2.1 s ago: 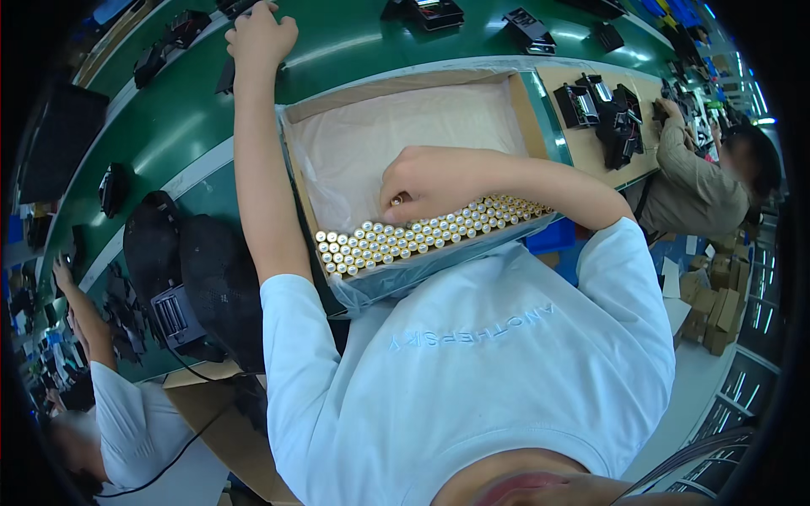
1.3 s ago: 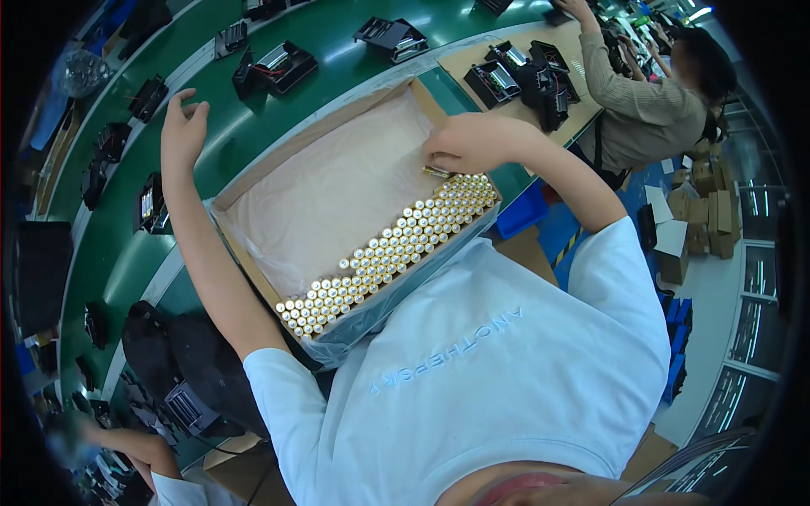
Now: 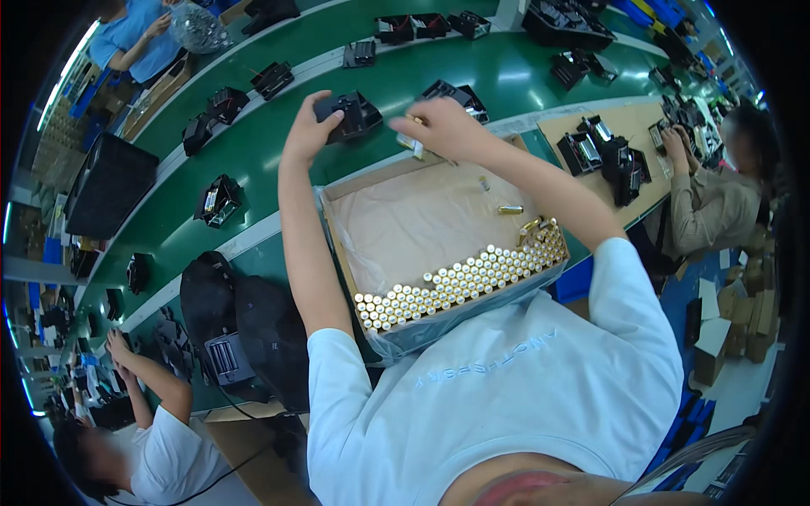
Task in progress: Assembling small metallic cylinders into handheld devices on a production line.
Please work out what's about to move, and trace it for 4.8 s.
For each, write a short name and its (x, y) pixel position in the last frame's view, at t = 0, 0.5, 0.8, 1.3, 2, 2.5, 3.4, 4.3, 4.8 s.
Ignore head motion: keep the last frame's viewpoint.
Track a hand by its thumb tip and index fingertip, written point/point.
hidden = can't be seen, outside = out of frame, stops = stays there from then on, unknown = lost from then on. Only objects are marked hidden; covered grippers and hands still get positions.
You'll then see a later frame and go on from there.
black plastic device: (351, 116) (307, 146) (297, 155) (270, 164) (250, 166) (259, 170) (182, 226) stops
black plastic device: (458, 100) (458, 100) (458, 100) (458, 100) (458, 100) (337, 147) (334, 118) (323, 124) (310, 133)
handful of gold batteries: (413, 142) (345, 114) (346, 117) (316, 113) (320, 108) (337, 103) (372, 93) (350, 96) (328, 106)
left hand: (334, 110)/(333, 104) (318, 93)/(325, 95) (313, 97)/(311, 101) (302, 107)/(287, 107) (296, 122)/(275, 113) (269, 139)/(244, 137) (317, 101)/(319, 97) (305, 99)/(308, 99) (304, 105)/(296, 104)
right hand: (396, 128)/(420, 137) (325, 110)/(348, 106) (321, 112)/(339, 109) (293, 100)/(309, 93) (280, 105)/(307, 108) (312, 141)/(330, 128) (345, 93)/(339, 83) (319, 94)/(320, 92) (305, 104)/(300, 101)

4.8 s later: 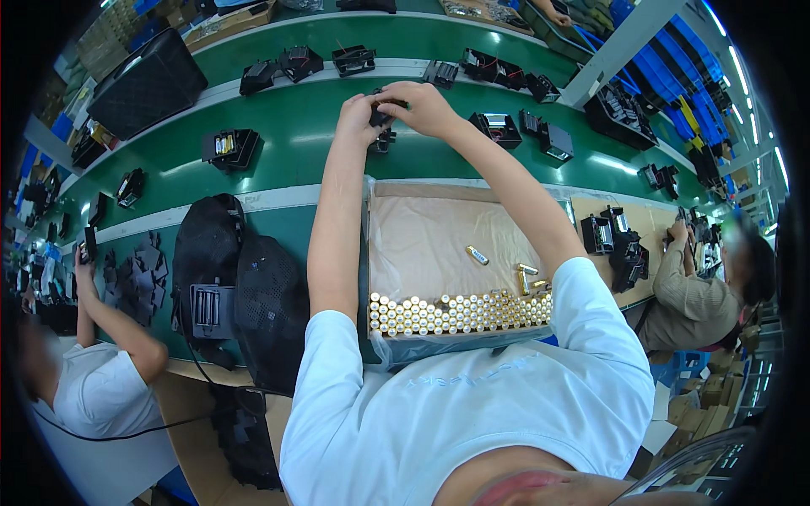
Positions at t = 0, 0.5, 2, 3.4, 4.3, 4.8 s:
black plastic device: (381, 124) (369, 116) (471, 135) (395, 132) (340, 123) (295, 143)
black plastic device: (495, 129) (495, 129) (495, 129) (495, 129) (495, 129) (392, 96)
handful of gold batteries: (403, 107) (380, 108) hidden hidden hidden hidden
handful of gold batteries: hidden hidden (518, 272) (442, 167) (338, 109) hidden
left hand: (376, 98)/(366, 93) (378, 98)/(357, 89) (408, 112)/(401, 101) (377, 96)/(357, 90) (325, 99)/(315, 94) (326, 94)/(313, 90)
right hand: (387, 96)/(383, 91) (359, 68)/(360, 67) (521, 284)/(531, 273) (440, 178)/(439, 164) (347, 108)/(347, 95) (369, 110)/(362, 71)

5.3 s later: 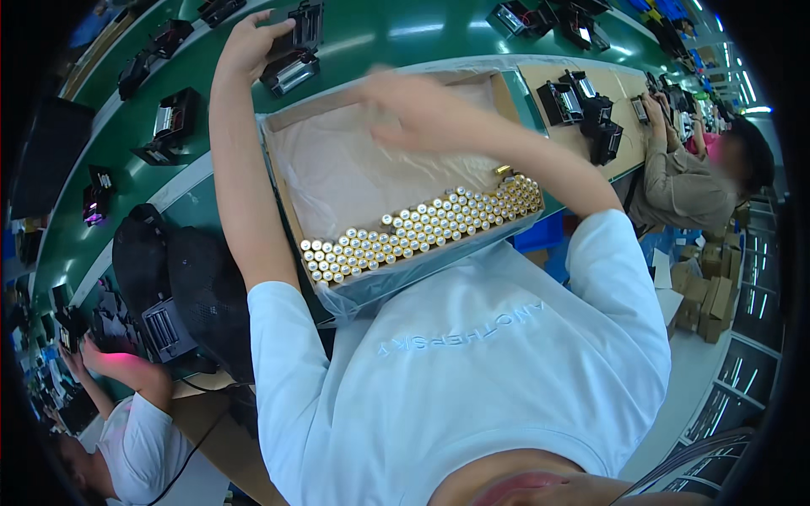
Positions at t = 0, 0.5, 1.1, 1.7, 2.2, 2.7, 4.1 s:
black plastic device: (294, 51) (297, 46) (294, 44) (286, 43) (275, 43) (271, 45) (212, 52)
handful of gold batteries: hidden hidden (335, 30) (324, 27) (313, 30) (312, 38) (253, 30)
left hand: (279, 24)/(274, 23) (310, 17)/(292, 14) (291, 11)/(288, 12) (276, 6)/(282, 12) (268, 15)/(260, 16) (268, 5)/(268, 10) (245, 24)/(228, 24)
right hand: (375, 130)/(353, 100) (381, 231)/(391, 215) (293, 20)/(331, 17) (289, 24)/(315, 23) (280, 18)/(305, 19) (278, 25)/(296, 26) (235, 14)/(242, 6)

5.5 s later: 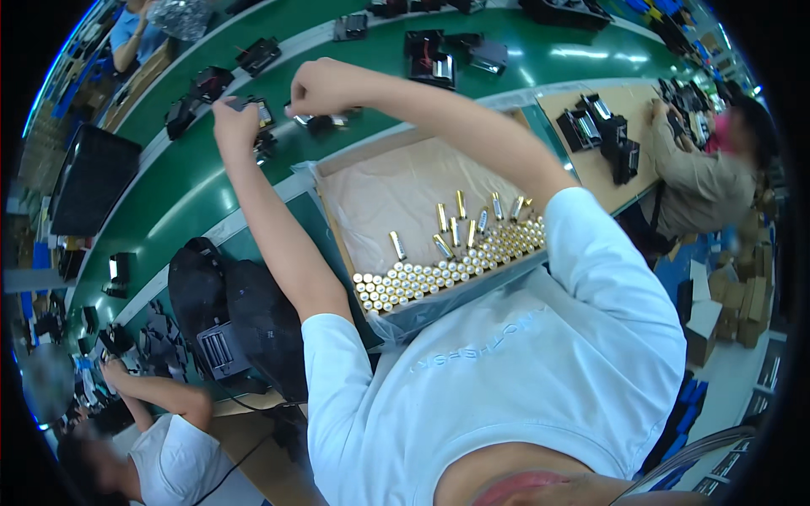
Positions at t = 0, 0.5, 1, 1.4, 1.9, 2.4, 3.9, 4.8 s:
black plastic device: (258, 126) (236, 144) stops
black plastic device: (323, 123) (343, 97) (279, 113) (148, 225) stops
black plastic device: (429, 59) (429, 59) (429, 59) (429, 59) (401, 77) (328, 97) (245, 141) (209, 180)
black plastic device: (483, 53) (483, 53) (483, 53) (483, 53) (483, 53) (483, 53) (483, 53) (262, 133)
handful of gold batteries: hidden (456, 225) (452, 168) (469, 168) (448, 124) (324, 95) (266, 121) hidden
left hand: (255, 116)/(235, 106) (317, 84)/(299, 92) (312, 75)/(295, 75) (353, 56)/(352, 41) (325, 74)/(352, 58) (293, 87)/(289, 79) (256, 113)/(234, 117) (239, 118)/(219, 114)
right hand: (305, 119)/(321, 118) (435, 217)/(452, 209) (423, 153)/(436, 157) (447, 146)/(455, 155) (418, 103)/(423, 118) (300, 75)/(316, 80) (231, 91)/(230, 90) (298, 96)/(295, 97)

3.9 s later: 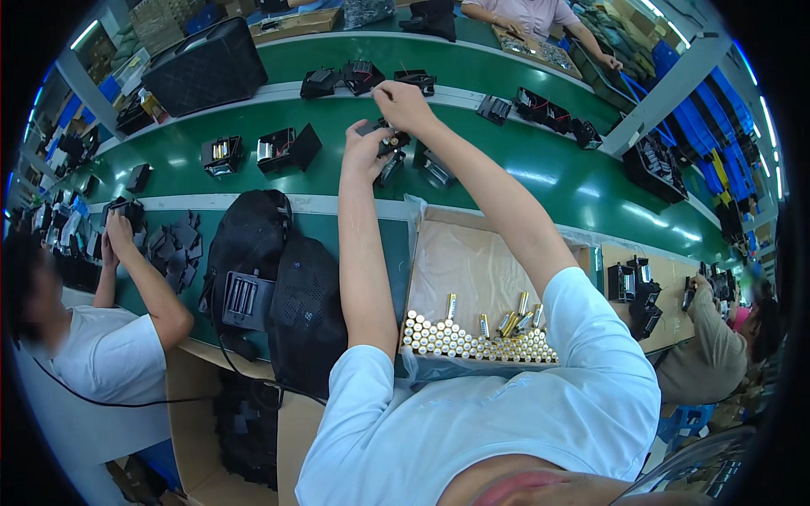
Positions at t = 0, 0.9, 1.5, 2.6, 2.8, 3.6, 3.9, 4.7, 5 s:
black plastic device: (389, 149) (325, 156) (206, 169) stops
black plastic device: (434, 166) (407, 154) (383, 158) (378, 150) (418, 150) (458, 164) (455, 162) (467, 161) (457, 154)
handful of gold batteries: hidden hidden (520, 312) (505, 309) (513, 257) (495, 145) (480, 155) (477, 149) (466, 143)
left hand: (389, 130)/(365, 120) (373, 124)/(358, 109) (379, 130)/(366, 132) (367, 126)/(348, 116) (424, 127)/(408, 107) (460, 133)/(446, 129) (459, 135)/(442, 123) (479, 155)/(454, 126) (472, 153)/(448, 122)
right hand: (380, 98)/(378, 96) (430, 140)/(426, 139) (539, 306)/(534, 296) (511, 302)/(504, 299) (519, 258)/(505, 250) (486, 156)/(486, 158) (480, 161)/(485, 166) (478, 143)/(481, 144) (469, 129)/(470, 126)

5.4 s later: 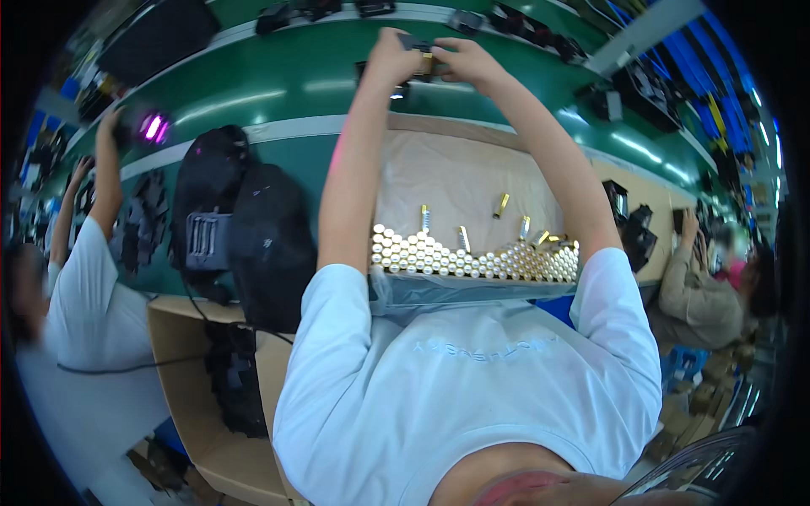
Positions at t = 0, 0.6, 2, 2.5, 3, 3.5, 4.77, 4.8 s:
black plastic device: (415, 66) (273, 74) stops
black plastic device: (208, 240) (208, 240) (251, 107) (410, 74) (401, 71) (384, 69) (325, 69) (324, 69)
handful of gold batteries: (427, 62) (287, 54) stops
handful of gold batteries: hidden hidden (502, 172) (483, 79) (399, 67) (400, 56) (325, 56) (324, 58)
left hand: (419, 59)/(402, 39) (294, 47)/(273, 47) (253, 111)/(235, 84) (395, 78)/(402, 47) (395, 88)/(395, 45) (382, 85)/(376, 54) (336, 82)/(327, 68) (333, 81)/(325, 69)
right hand: (437, 56)/(435, 51) (548, 230)/(510, 217) (506, 185)/(496, 180) (484, 85)/(475, 79) (405, 60)/(394, 57) (401, 68)/(403, 72) (329, 58)/(327, 51) (328, 58)/(325, 51)

